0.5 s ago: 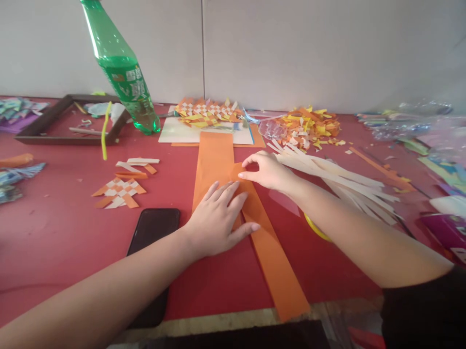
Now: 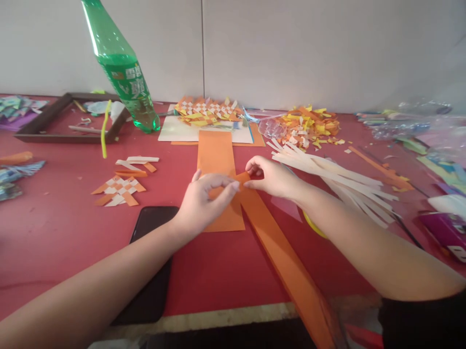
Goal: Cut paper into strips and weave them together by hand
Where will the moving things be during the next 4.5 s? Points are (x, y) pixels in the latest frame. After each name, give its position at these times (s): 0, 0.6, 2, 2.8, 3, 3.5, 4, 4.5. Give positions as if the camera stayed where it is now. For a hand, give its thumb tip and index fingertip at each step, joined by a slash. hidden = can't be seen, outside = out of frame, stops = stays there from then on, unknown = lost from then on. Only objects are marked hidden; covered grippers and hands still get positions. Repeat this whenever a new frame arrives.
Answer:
long folded orange paper strip: (280, 254) (273, 267) (248, 230) (220, 199) (227, 201) (219, 196) (193, 177) (237, 243)
left hand: (236, 186)/(235, 192) (241, 204)/(234, 205) (205, 162)/(202, 167) (218, 171)/(215, 170) (222, 176)/(223, 178) (225, 179)/(222, 179) (184, 154)/(174, 157) (245, 229)/(245, 218)
right hand: (245, 183)/(247, 172) (241, 191)/(242, 192) (241, 199)/(246, 202) (241, 199)/(246, 202) (243, 196)/(248, 200) (238, 200)/(243, 203) (255, 197)/(259, 199) (242, 191)/(239, 197)

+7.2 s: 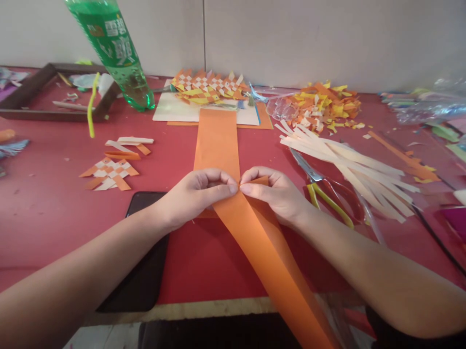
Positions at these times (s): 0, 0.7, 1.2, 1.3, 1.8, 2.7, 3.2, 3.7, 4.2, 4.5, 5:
long folded orange paper strip: (271, 257) (268, 253) (264, 248) (263, 248) (261, 249) (254, 244) (250, 239) (251, 234) (248, 231) (256, 225) (243, 216)
left hand: (239, 186)/(236, 194) (235, 181)/(230, 189) (236, 177)/(230, 188) (235, 177)/(227, 188) (235, 177)/(226, 186) (232, 171)/(231, 175) (234, 172)/(236, 173) (238, 174)/(238, 178) (234, 172)/(236, 170) (237, 176)/(240, 177) (231, 171)/(234, 171)
right hand: (240, 186)/(244, 186) (243, 182)/(246, 188) (246, 179)/(248, 179) (245, 179)/(247, 178) (246, 178)/(248, 177) (248, 174)/(245, 166) (245, 177)/(242, 168) (249, 172)/(248, 164) (245, 176)/(243, 167) (249, 169)/(245, 164) (245, 175)/(243, 169)

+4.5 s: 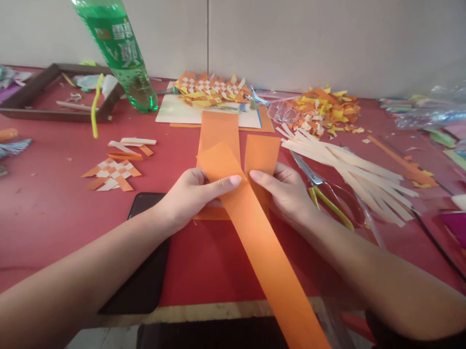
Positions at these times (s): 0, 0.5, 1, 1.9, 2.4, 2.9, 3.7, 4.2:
long folded orange paper strip: (258, 228) (246, 218) (241, 214) (244, 205) (244, 206) (244, 196) (242, 187) (244, 187)
left hand: (241, 178)/(243, 180) (235, 173)/(237, 173) (243, 185)/(247, 184) (245, 192)/(246, 187) (239, 180)/(239, 176) (244, 193)/(244, 185) (239, 189)/(242, 177) (244, 192)/(246, 185)
right hand: (252, 172)/(248, 166) (248, 178)/(246, 172) (252, 173)/(247, 170) (252, 176)/(248, 172) (248, 180)/(245, 172) (247, 184)/(244, 177) (247, 185)/(243, 177) (252, 178)/(248, 171)

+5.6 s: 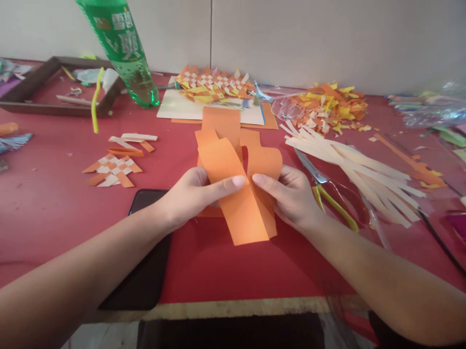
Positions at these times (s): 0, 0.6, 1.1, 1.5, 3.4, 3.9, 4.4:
long folded orange paper strip: (251, 176) (254, 169) (256, 163) (266, 151) (271, 173) (266, 197) (279, 202)
left hand: (246, 186)/(251, 178) (245, 186)/(246, 175) (245, 185)/(243, 175) (250, 197)/(242, 199) (210, 141)/(201, 135) (226, 190)/(222, 191) (228, 196)/(236, 193)

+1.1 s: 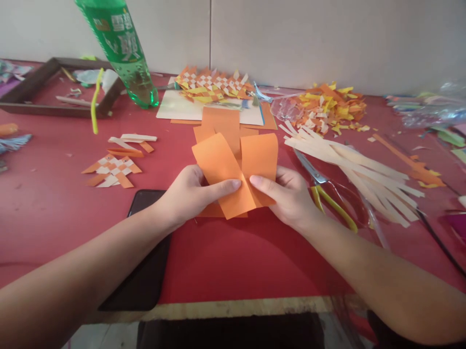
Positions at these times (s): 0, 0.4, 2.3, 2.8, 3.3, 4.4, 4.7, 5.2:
long folded orange paper strip: (255, 163) (264, 151) (270, 174) (265, 197) (278, 202) (316, 185) (321, 182) (315, 176)
left hand: (244, 185)/(242, 176) (249, 197)/(241, 199) (209, 141)/(200, 136) (225, 190)/(222, 192) (227, 196)/(236, 193) (239, 202)/(224, 187) (239, 203)/(234, 195) (240, 208)/(237, 200)

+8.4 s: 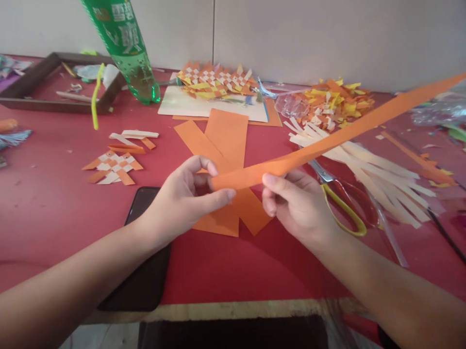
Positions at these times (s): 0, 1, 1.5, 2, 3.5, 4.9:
long folded orange paper strip: (317, 150) (297, 154) (280, 160) (257, 180) (257, 182) (250, 194)
left hand: (238, 192)/(217, 180) (244, 203)/(240, 199) (242, 201)/(235, 199) (244, 201)/(238, 207) (241, 203)/(233, 209) (243, 208)/(235, 212)
right hand: (261, 178)/(271, 192) (255, 195)/(257, 200) (258, 188)/(261, 195) (251, 198)/(254, 204) (253, 195)/(258, 203) (249, 198)/(252, 205)

